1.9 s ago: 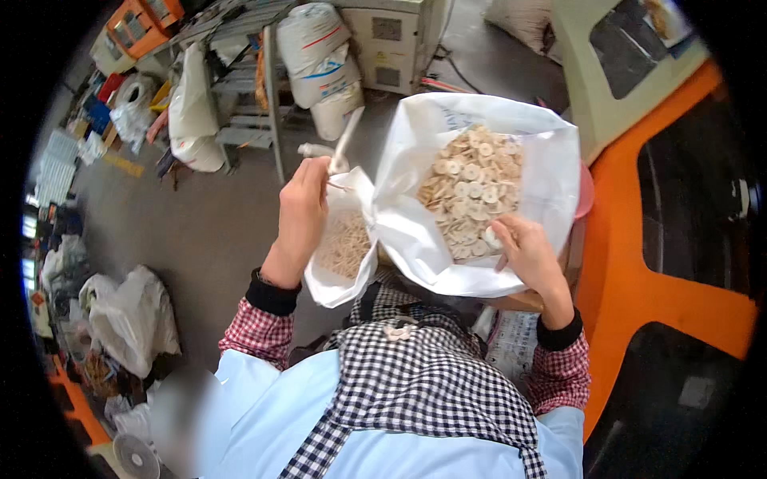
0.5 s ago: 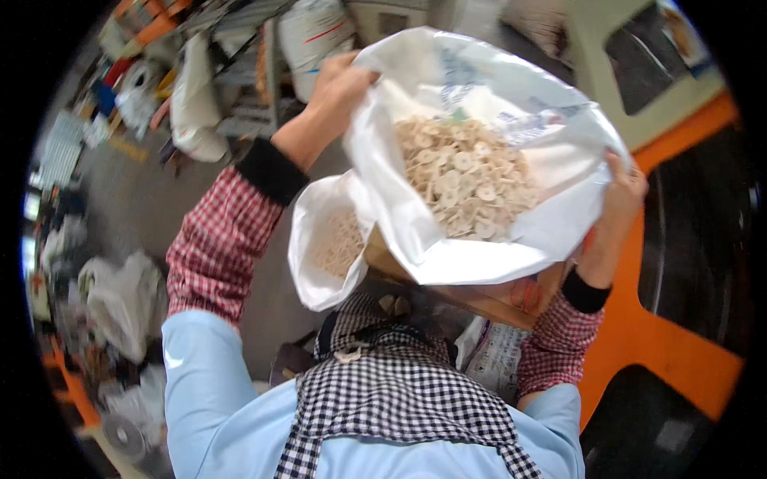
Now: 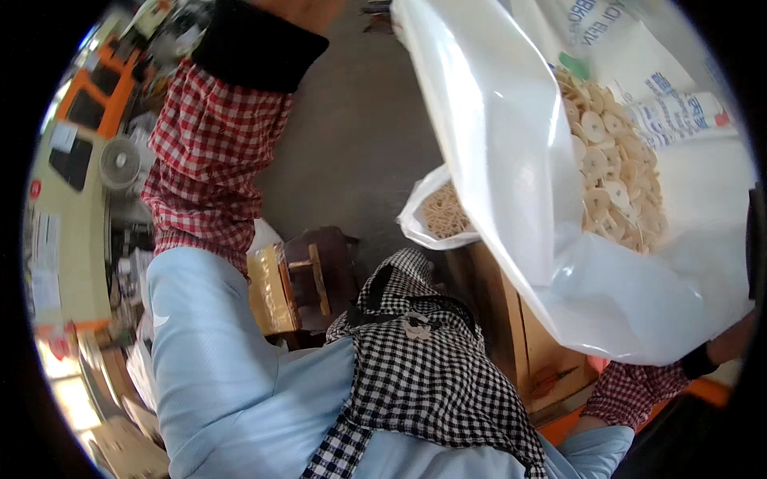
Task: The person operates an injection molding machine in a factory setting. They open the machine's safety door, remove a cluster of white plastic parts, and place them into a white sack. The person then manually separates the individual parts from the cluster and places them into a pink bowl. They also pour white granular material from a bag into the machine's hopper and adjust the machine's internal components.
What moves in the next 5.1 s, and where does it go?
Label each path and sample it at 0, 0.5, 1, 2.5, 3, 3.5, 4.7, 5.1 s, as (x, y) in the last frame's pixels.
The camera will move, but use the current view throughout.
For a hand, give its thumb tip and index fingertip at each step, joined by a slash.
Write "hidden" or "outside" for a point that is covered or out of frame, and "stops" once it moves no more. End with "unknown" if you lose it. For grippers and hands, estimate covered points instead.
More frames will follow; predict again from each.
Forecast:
large white sack of plastic discs: (587, 180) (522, 153) (474, 219) (433, 222) (433, 235) (428, 246) (402, 210) (400, 221)
left hand: outside (392, 119)/(386, 112) (415, 232)/(406, 231) (367, 266)/(362, 268) (376, 264)/(365, 238) (400, 287)/(375, 272) (391, 254)/(373, 232) (380, 272)/(379, 273)
right hand: (735, 252)/(741, 238) (624, 121)/(622, 106) (526, 200)/(528, 193) (501, 201)/(508, 207) (453, 213)/(455, 210) (475, 226)/(484, 206) (467, 201)/(470, 199) (466, 222)/(467, 221)

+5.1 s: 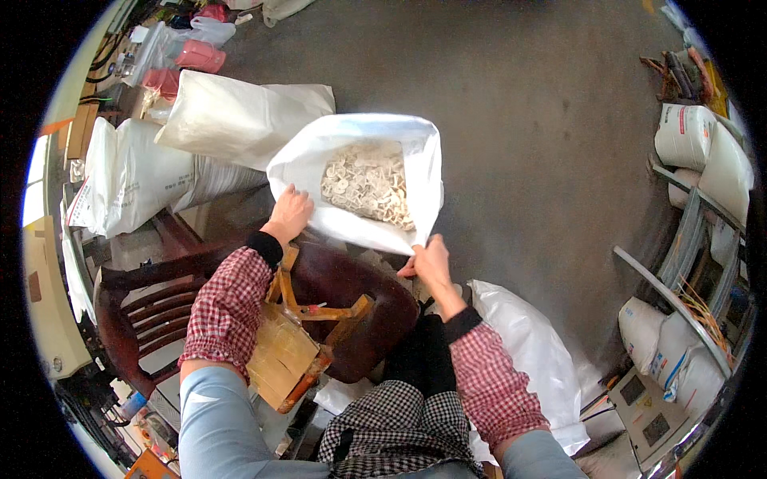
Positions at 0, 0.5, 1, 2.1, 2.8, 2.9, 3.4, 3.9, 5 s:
large white sack of plastic discs: (362, 182) (365, 181) (360, 96) hidden hidden hidden hidden hidden hidden
left hand: (307, 214)/(307, 213) (362, 146)/(338, 114) (492, 341)/(530, 292) (367, 360)/(369, 382) outside outside outside (317, 321)/(311, 335) (293, 317)/(301, 323)
right hand: (418, 246)/(423, 243) (417, 236)/(428, 240) (505, 272)/(484, 247) (92, 395)/(105, 399) (187, 459)/(178, 477) (202, 419)/(198, 430) (301, 282)/(305, 281) (313, 299)/(311, 301) (304, 302)/(306, 303)

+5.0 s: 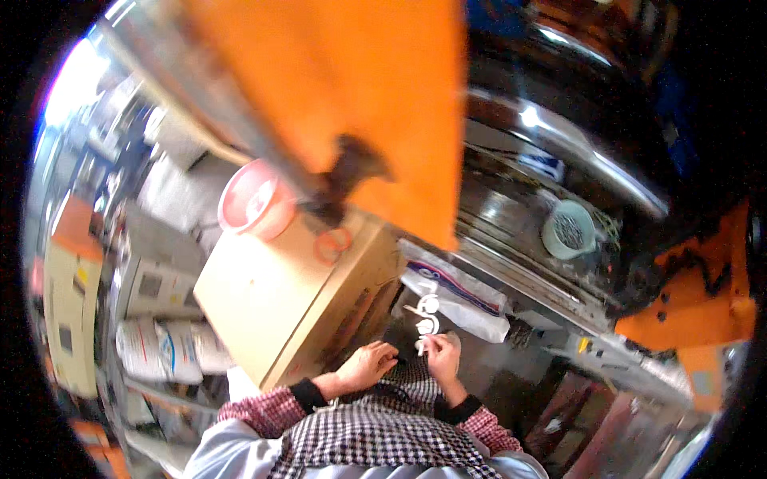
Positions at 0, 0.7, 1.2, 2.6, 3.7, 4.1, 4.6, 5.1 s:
cluster of white molded parts: (427, 316) (307, 269) (266, 276) stops
pink plastic bowl: (256, 200) (256, 200) (249, 222) (158, 311) stops
clear plastic bag of small parts: (260, 199) (260, 199) (255, 231) (211, 268) (238, 267) (249, 307) (265, 314) (254, 343)
left hand: (395, 364)/(395, 355) (275, 281)/(281, 283) (258, 258)/(259, 252) (212, 293)/(215, 288) (242, 331)/(242, 310) (244, 327)/(249, 324) (244, 346)/(240, 333) (238, 328)/(235, 324)
right hand: (434, 339)/(435, 337) (342, 276)/(337, 268) (270, 229)/(261, 221) (234, 242)/(231, 244) (237, 200)/(245, 189) (230, 297)/(227, 286) (276, 300)/(250, 290) (258, 308)/(247, 299)

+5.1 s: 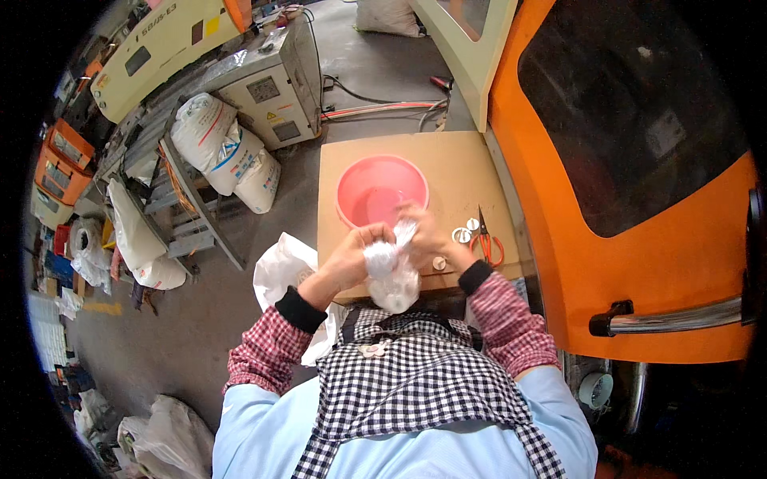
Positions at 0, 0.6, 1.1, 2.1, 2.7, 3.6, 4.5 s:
pink plastic bowl: (382, 192) (382, 192) (382, 192) (382, 192) (382, 192) (382, 192) (302, 214)
clear plastic bag of small parts: (392, 271) (394, 241) (377, 228) (384, 252) (393, 260) (409, 262) (373, 221)
left hand: (396, 251)/(394, 244) (389, 237)/(390, 201) (379, 219)/(384, 209) (388, 248)/(390, 234) (394, 254)/(391, 234) (398, 242)/(402, 241) (276, 267)/(279, 257)
right hand: (402, 237)/(397, 220) (404, 246)/(394, 213) (388, 256)/(390, 233) (398, 250)/(401, 233) (408, 247)/(405, 228) (417, 249)/(412, 229) (368, 216)/(376, 196)

